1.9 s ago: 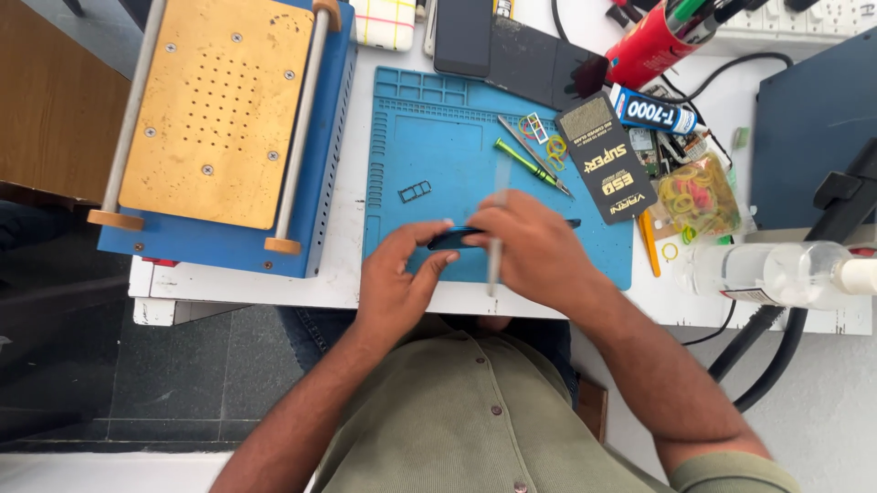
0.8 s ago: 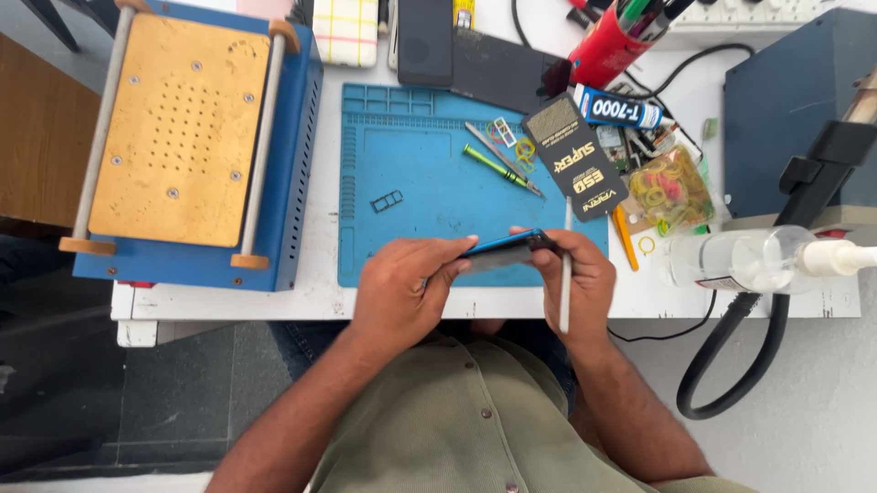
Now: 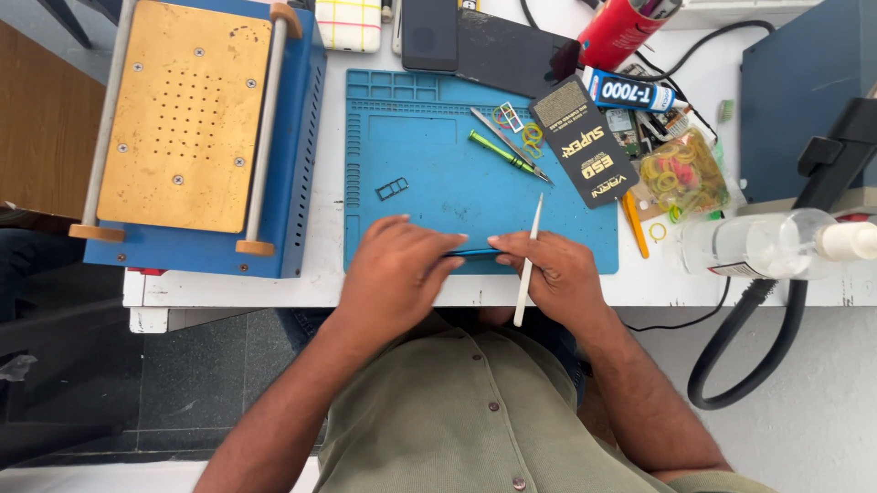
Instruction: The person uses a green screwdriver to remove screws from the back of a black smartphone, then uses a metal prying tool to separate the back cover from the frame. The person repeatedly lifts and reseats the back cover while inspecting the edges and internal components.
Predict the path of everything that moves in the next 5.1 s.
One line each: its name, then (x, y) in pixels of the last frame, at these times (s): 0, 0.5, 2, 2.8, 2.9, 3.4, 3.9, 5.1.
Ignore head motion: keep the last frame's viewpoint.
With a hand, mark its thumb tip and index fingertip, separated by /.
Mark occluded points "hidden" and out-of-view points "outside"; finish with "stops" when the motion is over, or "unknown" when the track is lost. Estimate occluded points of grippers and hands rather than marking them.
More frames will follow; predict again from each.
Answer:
black smartphone with blue frame: (474, 252) (451, 244) (496, 261) (512, 242) (515, 240) (489, 286) (477, 293) (428, 304)
silver metal tweezers: (528, 263) (501, 253) (504, 282) (584, 253) (587, 252) (537, 301) (528, 304) (404, 325)
left hand: (455, 262)/(458, 244) (406, 249)/(411, 229) (485, 268)/(494, 242) (481, 256)/(489, 229) (485, 256)/(493, 230) (478, 312)/(473, 278) (420, 317)/(433, 277) (415, 348)/(410, 314)
right hand: (507, 257)/(495, 236) (505, 245)/(496, 229) (497, 269)/(496, 246) (571, 234)/(576, 218) (575, 234)/(579, 217) (536, 292)/(535, 276) (517, 323)/(517, 305) (434, 327)/(424, 305)

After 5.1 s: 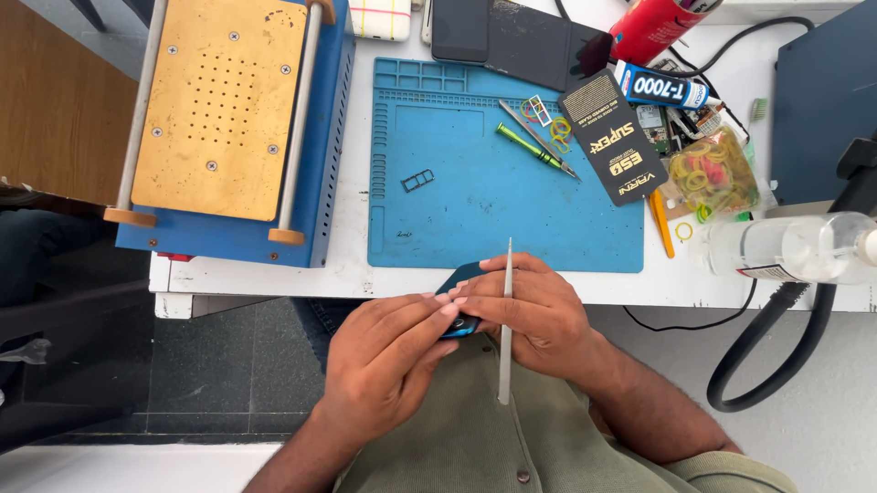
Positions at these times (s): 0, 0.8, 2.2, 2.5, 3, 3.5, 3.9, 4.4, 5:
black smartphone with blue frame: (463, 299) (465, 294) (396, 218) (394, 235) (411, 238) (489, 236) (495, 237) (477, 251) (473, 253)
silver metal tweezers: (506, 325) (586, 320) (593, 204) (607, 208) stops
black SIM card tray: (417, 179) (417, 179) (417, 179) (417, 179) (511, 202) (528, 223) (551, 239) (471, 205) (457, 210)
left hand: (450, 343)/(448, 309) (378, 300)/(385, 284) (405, 257)/(398, 211) (399, 269)/(398, 214) (381, 229)/(468, 229) (449, 251)/(457, 217) (456, 230)/(462, 216) (458, 240)/(461, 225) (457, 242)/(460, 226)
right hand: (468, 322)/(459, 300) (539, 314)/(532, 274) (561, 216)/(574, 193) (436, 196)/(425, 162) (509, 211)/(516, 199) (537, 232)/(544, 224) (563, 237)/(573, 227) (472, 213)/(469, 181) (464, 214)/(457, 189)

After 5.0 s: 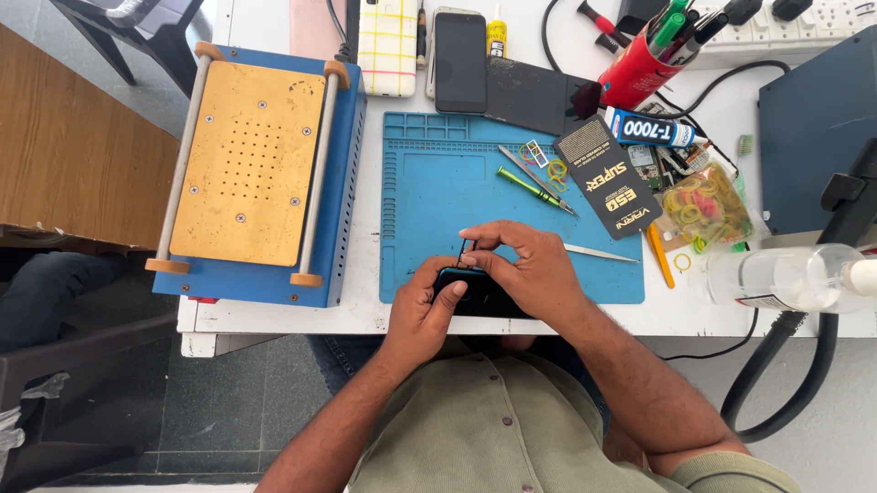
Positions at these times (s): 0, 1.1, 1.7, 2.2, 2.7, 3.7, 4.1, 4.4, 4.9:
black SIM card tray: (463, 252) (486, 262) (472, 258) (462, 265) hidden hidden hidden hidden hidden
left hand: (464, 283)/(466, 268) (462, 286)/(465, 273) (468, 286)/(467, 280) (463, 286)/(463, 280) (462, 286)/(463, 278) (443, 296)/(447, 284) (447, 280)/(451, 271) (439, 272)/(445, 261) (438, 275)/(444, 263)
right hand: (469, 257)/(462, 235) (489, 274)/(485, 257) (479, 263)/(471, 240) (477, 276)/(460, 254) (477, 287)/(471, 276) (519, 307)/(513, 271) (526, 301)/(526, 254) (578, 284)/(585, 276) (572, 183)/(569, 173)

